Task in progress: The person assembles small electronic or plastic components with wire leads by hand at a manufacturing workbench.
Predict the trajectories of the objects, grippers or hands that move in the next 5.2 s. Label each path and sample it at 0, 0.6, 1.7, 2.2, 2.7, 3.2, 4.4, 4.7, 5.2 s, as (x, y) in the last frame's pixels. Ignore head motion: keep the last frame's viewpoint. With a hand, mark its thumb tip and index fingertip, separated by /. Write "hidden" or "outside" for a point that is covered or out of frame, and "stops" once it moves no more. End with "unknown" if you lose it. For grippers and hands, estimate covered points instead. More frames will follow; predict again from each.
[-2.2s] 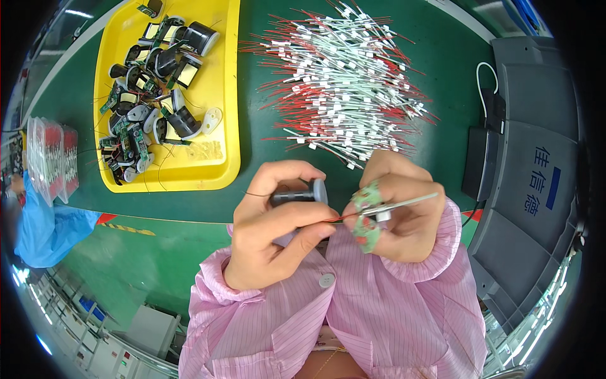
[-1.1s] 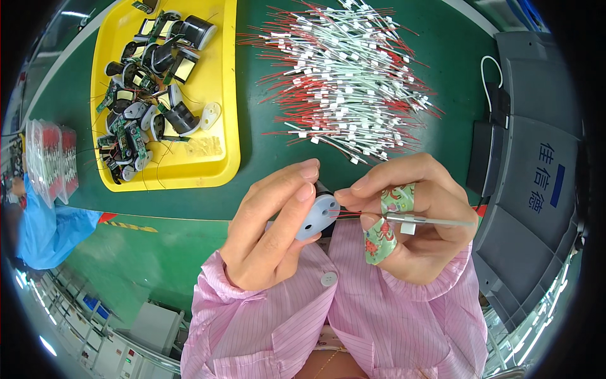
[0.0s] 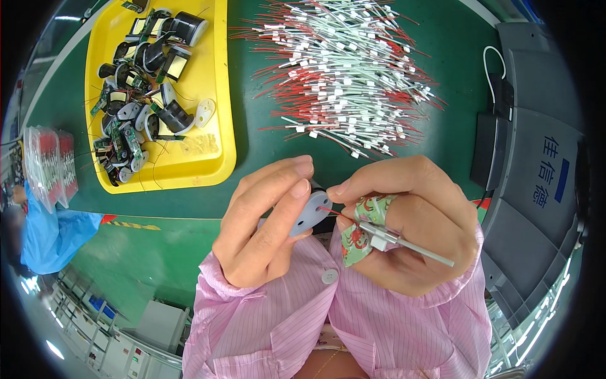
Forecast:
black battery module with grey end cap: (309, 211) (305, 213) (306, 217) (298, 218) (301, 216) (299, 218) (300, 217) (300, 214) (295, 217)
white sleeved lead with red wires: (383, 234) (375, 238) (375, 237) (366, 239) (368, 240) (363, 240) (356, 249) (345, 240) (337, 215)
left hand: (310, 213)/(310, 176) (306, 219)/(306, 175) (308, 221)/(309, 184) (306, 219)/(306, 182) (305, 216)/(303, 181) (306, 219)/(302, 184) (302, 217)/(305, 186) (305, 213)/(304, 181) (310, 222)/(304, 187)
right hand: (343, 217)/(369, 218) (333, 222)/(354, 217) (332, 224)/(360, 220) (324, 222)/(357, 218) (327, 219)/(358, 216) (328, 224)/(361, 220) (324, 223)/(352, 222) (309, 221)/(336, 205) (338, 231)/(345, 215)

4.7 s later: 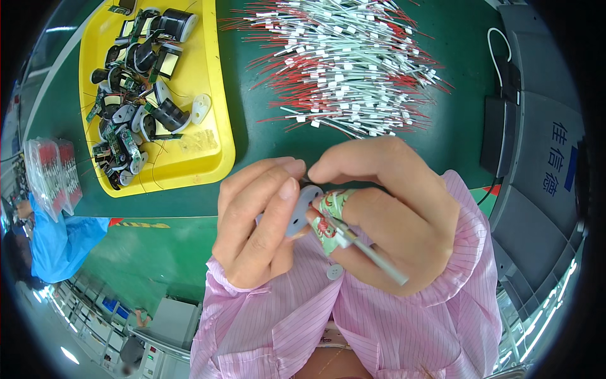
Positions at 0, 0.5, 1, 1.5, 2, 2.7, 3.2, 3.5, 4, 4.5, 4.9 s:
black battery module with grey end cap: (300, 209) (296, 212) (293, 207) (301, 202) (315, 202) hidden hidden hidden hidden hidden hidden
white sleeved lead with red wires: (348, 236) (339, 211) (335, 204) (332, 200) (347, 201) hidden hidden hidden hidden hidden hidden
black battery module with grey end cap: (170, 115) (170, 115) (170, 115) (170, 115) (170, 115) (165, 129) (168, 172) (183, 185) (246, 161) (264, 192) (258, 206)
white sleeved lead with red wires: hidden hidden hidden hidden hidden hidden hidden (305, 127) (320, 184) (361, 203) (376, 199)
left hand: (307, 208)/(302, 175) (313, 217)/(302, 181) (316, 222)/(299, 177) (318, 217)/(301, 180) (326, 216)/(317, 182) (176, 136)/(161, 113) (128, 196)/(142, 132) (168, 191)/(160, 146) (312, 190)/(288, 162) (314, 209)/(310, 197) (311, 219)/(307, 208)
right hand: (310, 217)/(337, 199) (340, 227)/(346, 211) (362, 228)/(361, 212) (354, 210)/(357, 202) (366, 217)/(366, 203) outside (313, 124)/(311, 117) (328, 123)/(323, 100) (346, 186)/(350, 179) (340, 250)/(336, 193) (344, 228)/(333, 210)

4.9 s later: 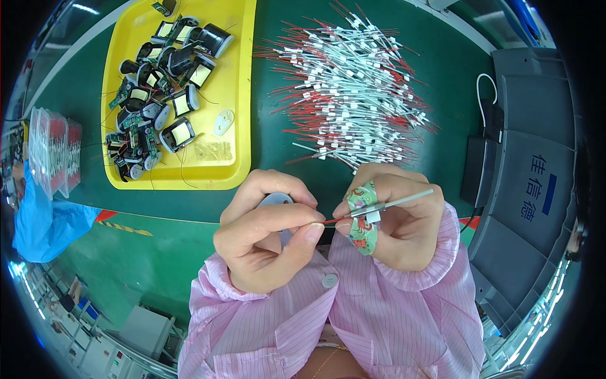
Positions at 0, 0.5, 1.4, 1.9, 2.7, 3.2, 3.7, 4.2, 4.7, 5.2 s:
black battery module with grey end cap: (276, 208) (296, 216) (306, 229) (308, 230) (307, 231) (308, 231) (304, 230) (300, 218) stops
white sleeved lead with red wires: (372, 209) (406, 197) (390, 242) (375, 258) (366, 261) (366, 258) (346, 239) (334, 219) (336, 216) (338, 214)
left hand: (319, 224)/(318, 213) (324, 229)/(314, 179) (341, 252)/(326, 203) (341, 253)/(327, 209) (336, 252)/(325, 209) (334, 252)/(326, 212) (335, 235)/(323, 194) (318, 221)/(307, 182) (328, 225)/(316, 188) (313, 232)/(310, 191)
right hand: (345, 233)/(339, 215) (361, 218)/(366, 203) (348, 234)/(377, 234) (340, 230)/(379, 246) (336, 239)/(368, 244) (340, 238)/(367, 241) (328, 228)/(347, 211) (356, 225)/(362, 214) (352, 235)/(357, 210) (362, 225)/(363, 210)

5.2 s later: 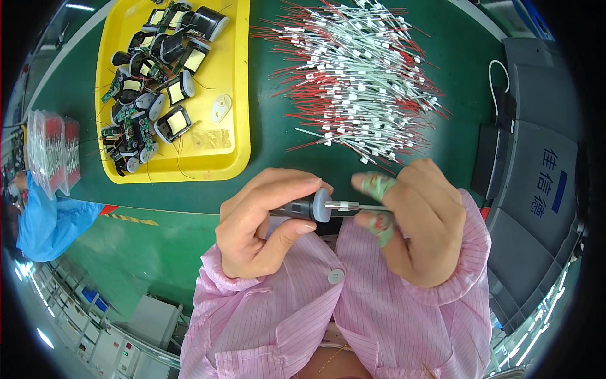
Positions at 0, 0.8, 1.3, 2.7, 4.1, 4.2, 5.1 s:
black battery module with grey end cap: (305, 206) (307, 199) outside outside hidden hidden hidden
white sleeved lead with red wires: (346, 206) (344, 197) outside hidden hidden hidden hidden
black battery module with grey end cap: (173, 124) (173, 124) (173, 124) (220, 158) hidden hidden (354, 184)
white sleeved lead with red wires: hidden hidden hidden hidden (434, 219) (431, 218) (459, 192)
left hand: (319, 226)/(315, 181) (320, 210)/(324, 175) (170, 135)/(154, 122) (199, 168)/(209, 128) (376, 234)/(388, 228) (379, 234)/(390, 228) (365, 182)/(381, 156)
right hand: (371, 218)/(373, 202) (355, 219)/(361, 210) outside outside (389, 250)/(398, 230) (388, 240)/(398, 231) (431, 203)/(426, 190)

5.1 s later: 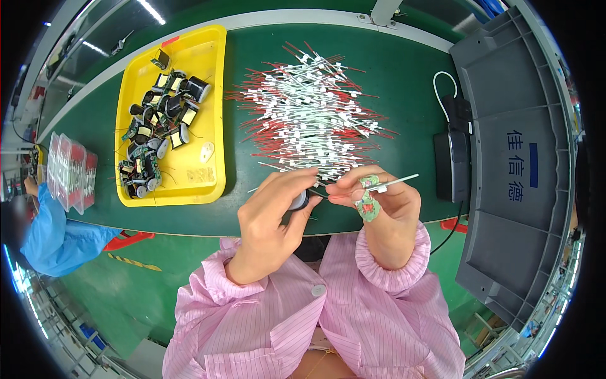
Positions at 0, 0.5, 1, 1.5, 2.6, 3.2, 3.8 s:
black battery module with grey end cap: (297, 198) (302, 205) (299, 252) (298, 243) (291, 229) (276, 224) (272, 202)
white sleeved lead with red wires: (381, 186) (388, 193) (369, 256) (360, 245) (319, 254) (297, 218) (294, 194)
left hand: (307, 196)/(309, 170) (316, 216)/(306, 176) (306, 252)/(295, 240) (302, 243)/(298, 226) (291, 237)/(285, 217) (289, 226)/(280, 190) (287, 216)/(277, 173)
right hand: (355, 199)/(348, 189) (360, 203)/(352, 195) (325, 267)/(341, 256) (320, 248)/(343, 244) (311, 234)/(318, 233) (311, 227)/(303, 213) (320, 207)/(311, 190)

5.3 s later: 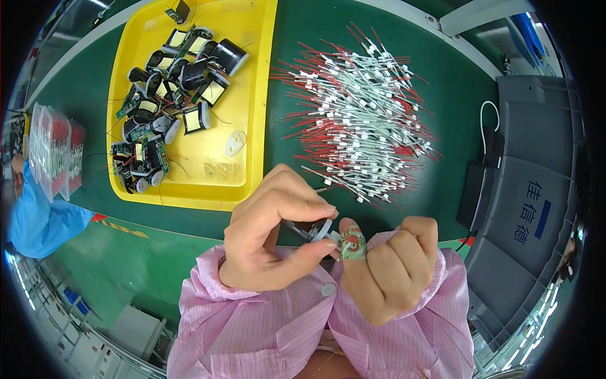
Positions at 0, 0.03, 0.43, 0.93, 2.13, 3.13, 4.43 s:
black battery module with grey end cap: (311, 229) (307, 233) (303, 238) (315, 245) (288, 230) (302, 213) (306, 226)
white sleeved lead with red wires: (336, 238) (333, 241) (333, 256) (346, 266) (318, 244) (326, 222) (320, 278)
left hand: (334, 240)/(329, 206) (332, 241)/(327, 209) (322, 238)/(317, 216) (340, 282)/(330, 225) (314, 226)/(318, 209) (313, 226)/(320, 201) (321, 271)/(312, 229)
right hand: (344, 250)/(349, 238) (342, 251)/(346, 240) (334, 267)/(342, 246) (354, 261)/(352, 245) (323, 243)/(327, 240) (332, 232)/(346, 233) (328, 258)/(336, 243)

